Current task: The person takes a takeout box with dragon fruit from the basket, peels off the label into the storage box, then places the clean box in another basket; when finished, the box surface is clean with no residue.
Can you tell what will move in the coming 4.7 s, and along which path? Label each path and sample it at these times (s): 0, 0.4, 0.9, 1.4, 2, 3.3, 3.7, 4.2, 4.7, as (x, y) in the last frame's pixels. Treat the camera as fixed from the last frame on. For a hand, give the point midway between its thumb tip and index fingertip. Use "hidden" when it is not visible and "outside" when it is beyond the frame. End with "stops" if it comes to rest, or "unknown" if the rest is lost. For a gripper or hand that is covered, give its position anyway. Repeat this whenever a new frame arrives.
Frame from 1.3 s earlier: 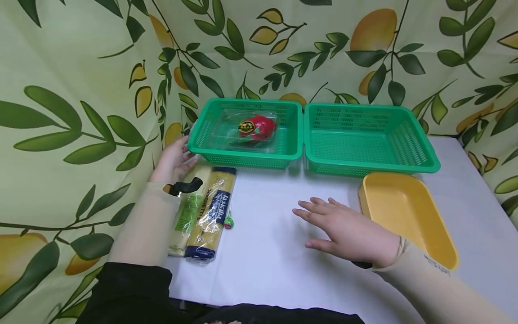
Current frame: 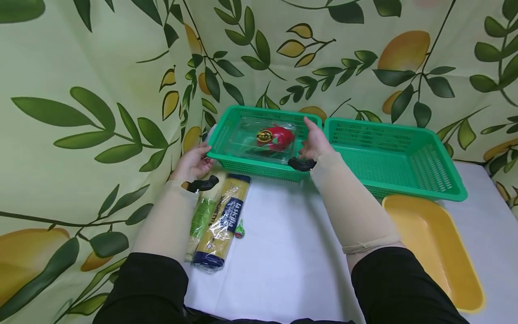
clear plastic takeout box with dragon fruit: (263, 140) (263, 140) (263, 140) (261, 139) (260, 137) (259, 114) (270, 122) (288, 153) (297, 196)
round black and gold label sticker: (265, 137) (265, 137) (264, 136) (262, 135) (261, 132) (263, 108) (279, 117) (296, 151) (304, 196)
right hand: (313, 123) (302, 129) (296, 137) (292, 137) (290, 134) (296, 113) (314, 122) (333, 153) (343, 197)

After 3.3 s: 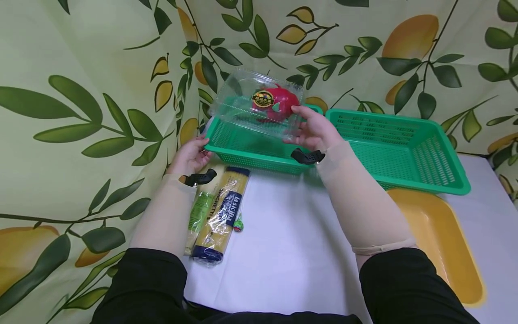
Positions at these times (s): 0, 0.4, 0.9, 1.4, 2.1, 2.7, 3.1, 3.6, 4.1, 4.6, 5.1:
clear plastic takeout box with dragon fruit: (258, 105) (269, 114) (288, 147) (297, 191) (308, 227) (309, 238) stops
round black and gold label sticker: (262, 99) (278, 109) (297, 145) (306, 191) (314, 227) (312, 237) stops
left hand: (209, 136) (210, 136) (212, 137) (212, 136) (211, 137) (211, 137) (210, 138) (204, 140) (229, 178) (263, 219) (266, 224)
right hand: (296, 104) (316, 114) (336, 146) (345, 192) (355, 230) (354, 242) (351, 245) (351, 244) (350, 244) (351, 243) (358, 236)

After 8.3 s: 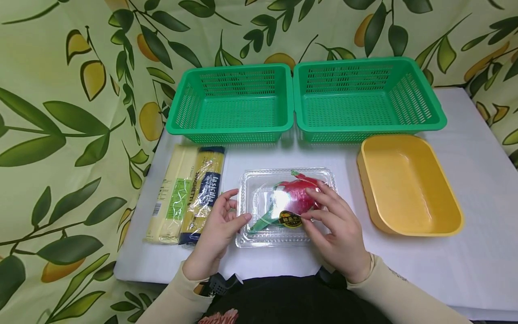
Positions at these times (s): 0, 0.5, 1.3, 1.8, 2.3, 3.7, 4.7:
round black and gold label sticker: (291, 219) (316, 222) (409, 169) (400, 170) (386, 188) (384, 192) (384, 192)
right hand: (307, 221) (336, 229) (436, 173) (415, 168) (404, 182) (373, 180) (329, 203)

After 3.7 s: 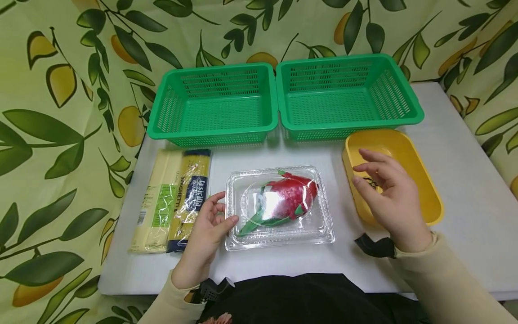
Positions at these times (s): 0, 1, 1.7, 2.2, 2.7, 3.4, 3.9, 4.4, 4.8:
clear plastic takeout box with dragon fruit: (278, 208) (278, 208) (283, 203) (303, 173) (339, 125) (358, 87) (361, 77) (358, 77) (353, 84)
left hand: (233, 207) (234, 208) (238, 202) (251, 170) (281, 117) (305, 76) (312, 63) (314, 65) (314, 73)
right hand: (358, 176) (317, 201) (325, 195) (355, 165) (402, 110) (421, 65) (415, 51) (403, 53) (392, 63)

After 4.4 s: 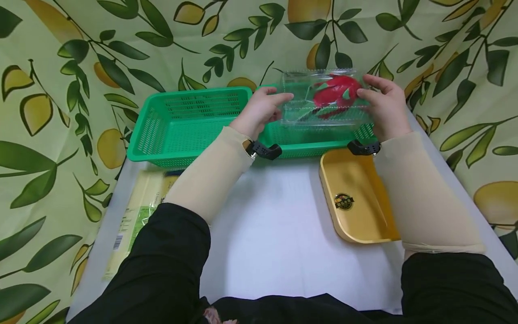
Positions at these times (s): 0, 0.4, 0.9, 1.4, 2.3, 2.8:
clear plastic takeout box with dragon fruit: (325, 99) (323, 105) (319, 111) (315, 116) stops
left hand: (286, 88) (288, 95) (289, 107) (285, 113) (285, 116) (283, 101)
right hand: (364, 78) (357, 86) (350, 91) (342, 97) (342, 96) (355, 82)

